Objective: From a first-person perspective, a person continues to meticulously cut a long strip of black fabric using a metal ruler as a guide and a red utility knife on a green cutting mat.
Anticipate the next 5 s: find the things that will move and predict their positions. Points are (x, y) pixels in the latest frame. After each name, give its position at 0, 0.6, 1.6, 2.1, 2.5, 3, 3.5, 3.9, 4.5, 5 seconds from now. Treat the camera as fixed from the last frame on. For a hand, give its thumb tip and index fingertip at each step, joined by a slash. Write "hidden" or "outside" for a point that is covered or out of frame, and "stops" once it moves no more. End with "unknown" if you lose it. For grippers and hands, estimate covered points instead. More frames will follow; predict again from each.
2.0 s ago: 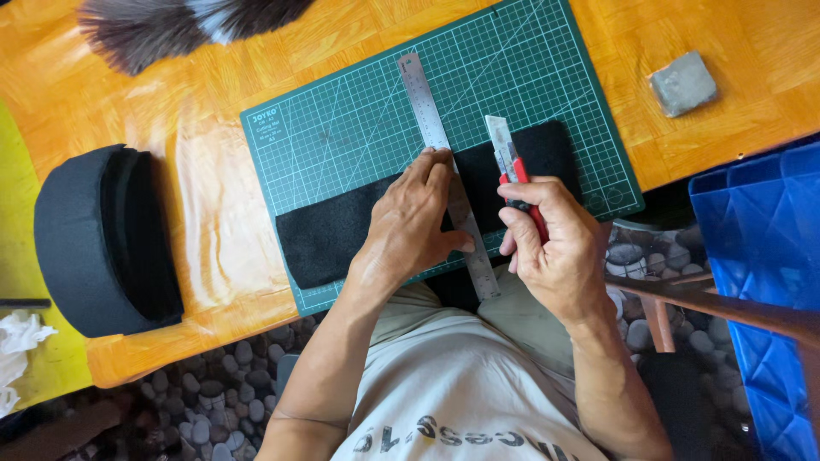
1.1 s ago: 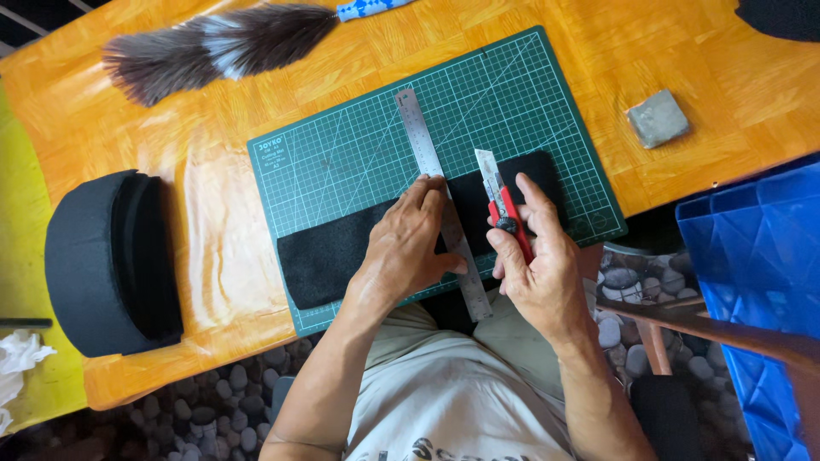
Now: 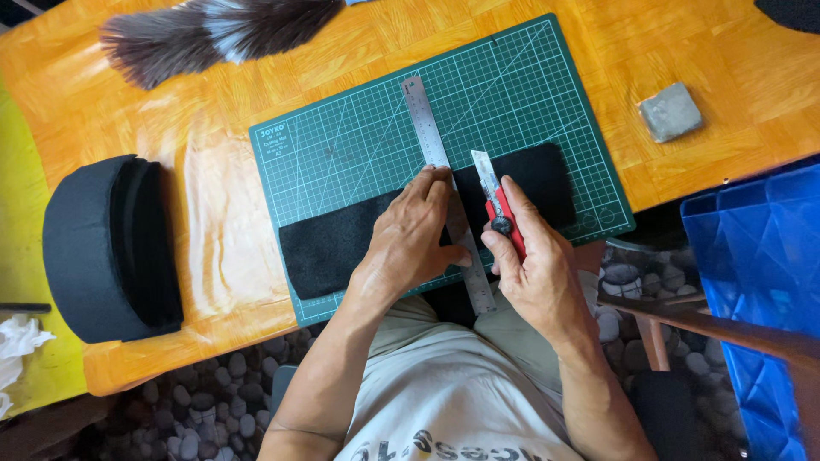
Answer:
red utility knife: (497, 205) (498, 208) (467, 206) (469, 206) (463, 200) (460, 200) (458, 198) (457, 197) (464, 211) (474, 237)
right hand: (488, 232)/(501, 182) (485, 227)/(499, 175) (468, 241)/(472, 191) (470, 239)/(475, 190) (464, 243)/(468, 190) (466, 242)/(466, 192) (472, 252)/(467, 196) (477, 258)/(467, 196) (482, 278)/(473, 217) (483, 295)/(481, 243)

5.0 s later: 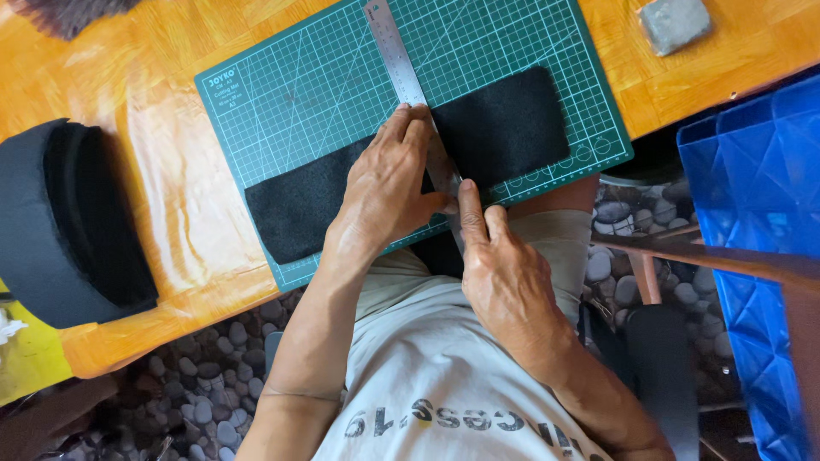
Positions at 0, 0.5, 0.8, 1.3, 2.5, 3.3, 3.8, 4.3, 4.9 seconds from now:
red utility knife: (459, 179) (469, 202) (475, 210) (486, 228) (449, 136) (439, 131) (436, 129) (447, 145) (457, 174)
right hand: (472, 241)/(467, 186) (479, 268)/(476, 210) (488, 274)/(481, 219) (492, 277)/(492, 218) (459, 185)/(452, 126) (451, 186)/(445, 128) (453, 191)/(444, 132) (463, 210)/(453, 150) (469, 235)/(461, 177)

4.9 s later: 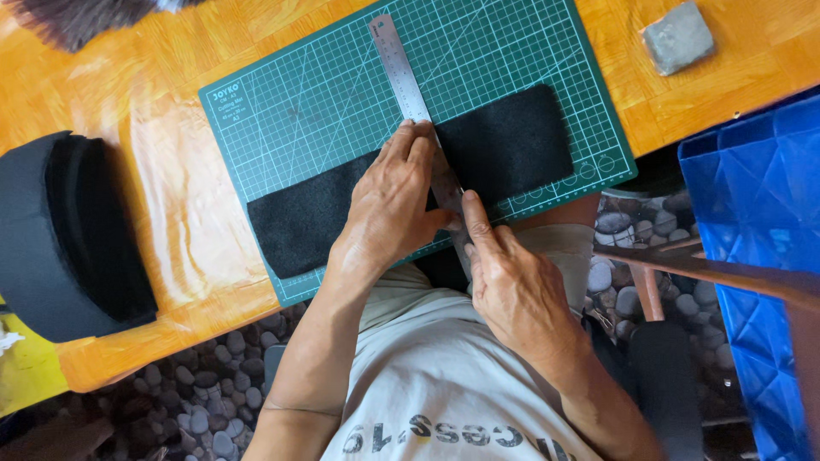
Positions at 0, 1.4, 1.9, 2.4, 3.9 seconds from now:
red utility knife: (461, 190) (481, 229) (480, 232) (504, 249) (498, 163)
right hand: (473, 251)/(464, 193) (488, 288)/(489, 231) (488, 291)/(487, 235) (505, 293)/(509, 230) (469, 215)/(513, 135)

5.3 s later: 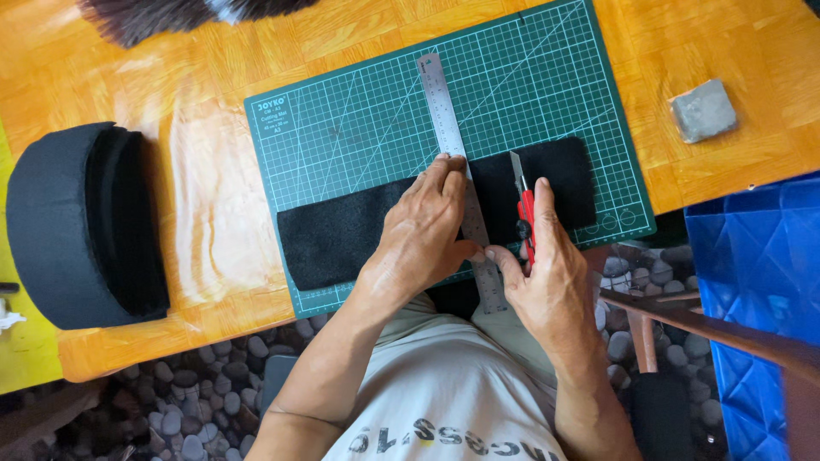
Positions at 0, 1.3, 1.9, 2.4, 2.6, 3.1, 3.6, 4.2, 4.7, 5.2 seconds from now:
red utility knife: (525, 207) (503, 208) (477, 181) (477, 191) (483, 203) (488, 230) (497, 257) (502, 268) (560, 209) (578, 200)
right hand: (490, 247)/(547, 176) (492, 230)/(500, 169) (483, 236)/(482, 177) (493, 264)/(480, 198) (498, 277)/(482, 207) (506, 307)/(490, 232) (511, 333)/(501, 263) (523, 345)/(510, 272) (553, 250)/(570, 190) (577, 237)/(586, 175)

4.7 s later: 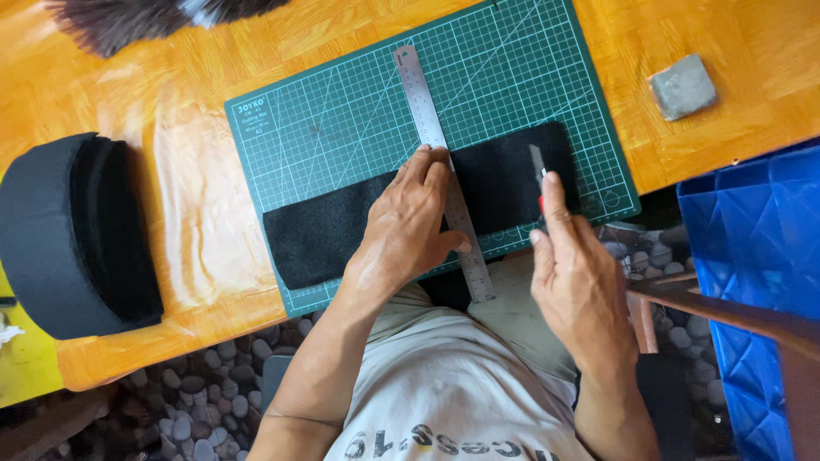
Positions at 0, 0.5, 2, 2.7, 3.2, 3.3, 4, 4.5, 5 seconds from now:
red utility knife: (542, 195) (560, 185) (510, 24) (506, 30) (567, 63) (544, 144) (476, 199) (460, 174) (462, 180)
right hand: (538, 236)/(550, 174) (562, 222)/(566, 158) (473, 39)/(503, 13) (471, 45)/(492, 24) (543, 78)/(611, 11) (528, 151)/(587, 83) (469, 221)/(470, 165) (465, 225)/(463, 169) (466, 236)/(463, 187)

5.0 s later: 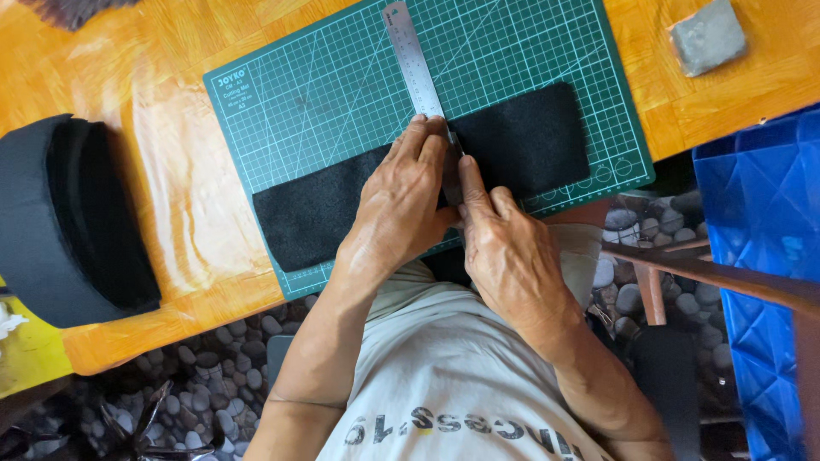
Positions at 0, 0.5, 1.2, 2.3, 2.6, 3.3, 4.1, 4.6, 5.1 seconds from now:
red utility knife: (459, 151) (475, 197) (489, 229) (460, 135) (455, 139) (455, 148) (453, 140) (461, 169) (477, 204)
right hand: (465, 212)/(461, 159) (480, 253)/(476, 202) (490, 285)/(490, 235) (465, 187)/(464, 131) (461, 191)/(462, 136) (465, 208)/(458, 155) (459, 188)/(457, 134) (468, 229)/(466, 172) (481, 260)/(477, 208)

